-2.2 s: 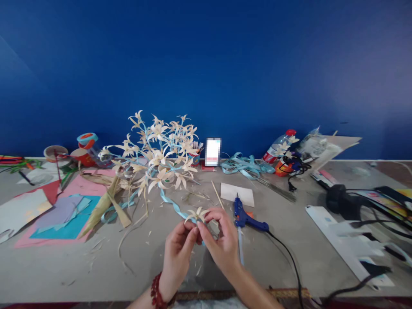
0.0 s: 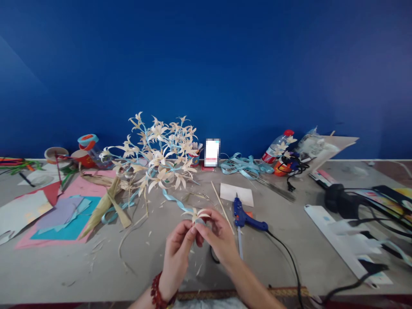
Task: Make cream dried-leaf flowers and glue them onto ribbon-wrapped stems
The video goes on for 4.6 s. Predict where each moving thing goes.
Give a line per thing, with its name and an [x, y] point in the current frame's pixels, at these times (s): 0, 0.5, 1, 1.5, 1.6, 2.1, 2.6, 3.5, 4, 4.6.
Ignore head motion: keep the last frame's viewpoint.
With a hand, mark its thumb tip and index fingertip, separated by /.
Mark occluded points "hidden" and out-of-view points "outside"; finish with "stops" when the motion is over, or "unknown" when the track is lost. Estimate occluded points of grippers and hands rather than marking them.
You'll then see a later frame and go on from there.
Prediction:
cream dried-leaf flower on a stem: [196, 216] [197, 219] [196, 218] [194, 217] [194, 217] [193, 217] [192, 217] [189, 213] stops
left hand: [194, 227]/[198, 235] [195, 229]/[198, 237] [196, 228]/[198, 233] [194, 228]/[195, 230] [194, 228]/[196, 232] [195, 228]/[197, 223] [186, 224]/[187, 222] [188, 224]/[188, 218] [187, 223]/[187, 215] [185, 221]/[186, 219]

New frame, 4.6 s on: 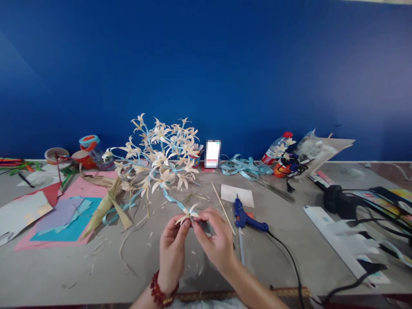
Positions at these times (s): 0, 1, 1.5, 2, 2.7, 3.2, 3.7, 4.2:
cream dried-leaf flower on a stem: [189, 215] [188, 224] [188, 223] [188, 221] [190, 221] [191, 219] [188, 218] [187, 220]
left hand: [188, 222]/[188, 219] [190, 227]/[189, 228] [191, 228]/[197, 220] [191, 225]/[191, 222] [191, 226]/[188, 226] [191, 222]/[190, 224] [189, 224]/[188, 217] [188, 225]/[189, 220]
right hand: [196, 221]/[196, 224] [194, 229]/[195, 234] [196, 227]/[196, 233] [196, 224]/[197, 229] [196, 224]/[200, 227] [197, 221]/[196, 222] [193, 227]/[195, 230] [195, 228]/[195, 229]

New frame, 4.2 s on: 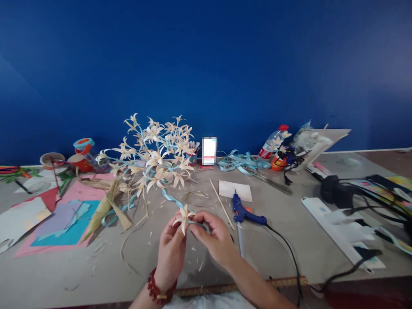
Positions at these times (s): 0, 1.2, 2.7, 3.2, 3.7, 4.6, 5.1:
long light-blue ribbon: [177, 202] [184, 196] [181, 198] [182, 198] [178, 197] [174, 198] [175, 198]

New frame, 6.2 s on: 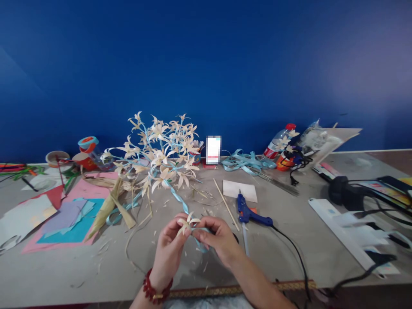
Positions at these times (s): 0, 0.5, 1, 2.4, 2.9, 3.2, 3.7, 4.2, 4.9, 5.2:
left hand: [189, 227]/[188, 224] [189, 226]/[187, 223] [188, 225]/[188, 221] [190, 226]/[190, 221] [191, 229]/[193, 228] [190, 232]/[190, 232] [190, 228]/[190, 229] [191, 227]/[190, 225] [190, 228]/[190, 225] [192, 233]/[192, 236]

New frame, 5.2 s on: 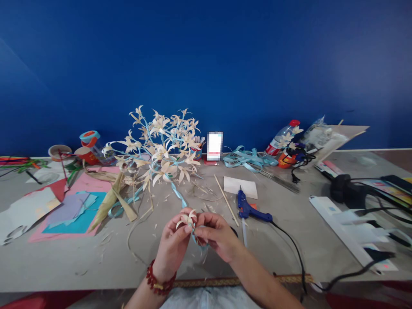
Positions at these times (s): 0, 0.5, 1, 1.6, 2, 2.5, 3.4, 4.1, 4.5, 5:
left hand: [192, 226]/[192, 230] [191, 221]/[189, 216] [189, 222]/[190, 222] [190, 222]/[190, 214] [190, 223]/[190, 221] [192, 226]/[193, 229] [189, 226]/[192, 230] [191, 224]/[190, 220] [189, 223]/[189, 223] [189, 226]/[191, 224]
right hand: [195, 231]/[201, 232] [196, 226]/[199, 231] [193, 226]/[197, 230] [194, 226]/[201, 232] [195, 228]/[198, 230] [195, 234]/[201, 234] [192, 232]/[193, 235] [194, 229]/[194, 234] [194, 228]/[192, 234] [193, 234]/[196, 236]

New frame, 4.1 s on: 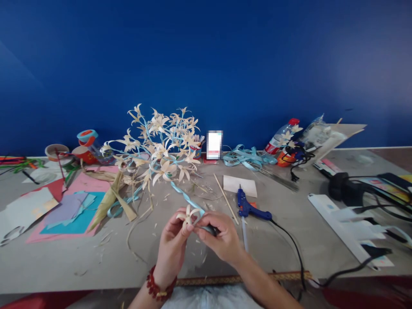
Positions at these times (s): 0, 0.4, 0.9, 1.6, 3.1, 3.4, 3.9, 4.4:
left hand: [191, 223]/[191, 219] [189, 222]/[189, 222] [190, 225]/[192, 223] [190, 224]/[190, 219] [190, 221]/[192, 227] [191, 224]/[194, 230] [189, 222]/[189, 224] [187, 223]/[191, 222]
right hand: [195, 228]/[194, 232] [194, 227]/[192, 233] [194, 233]/[197, 235] [195, 230]/[203, 237] [193, 227]/[194, 235] [193, 232]/[196, 239] [193, 230]/[196, 242] [192, 231]/[198, 236]

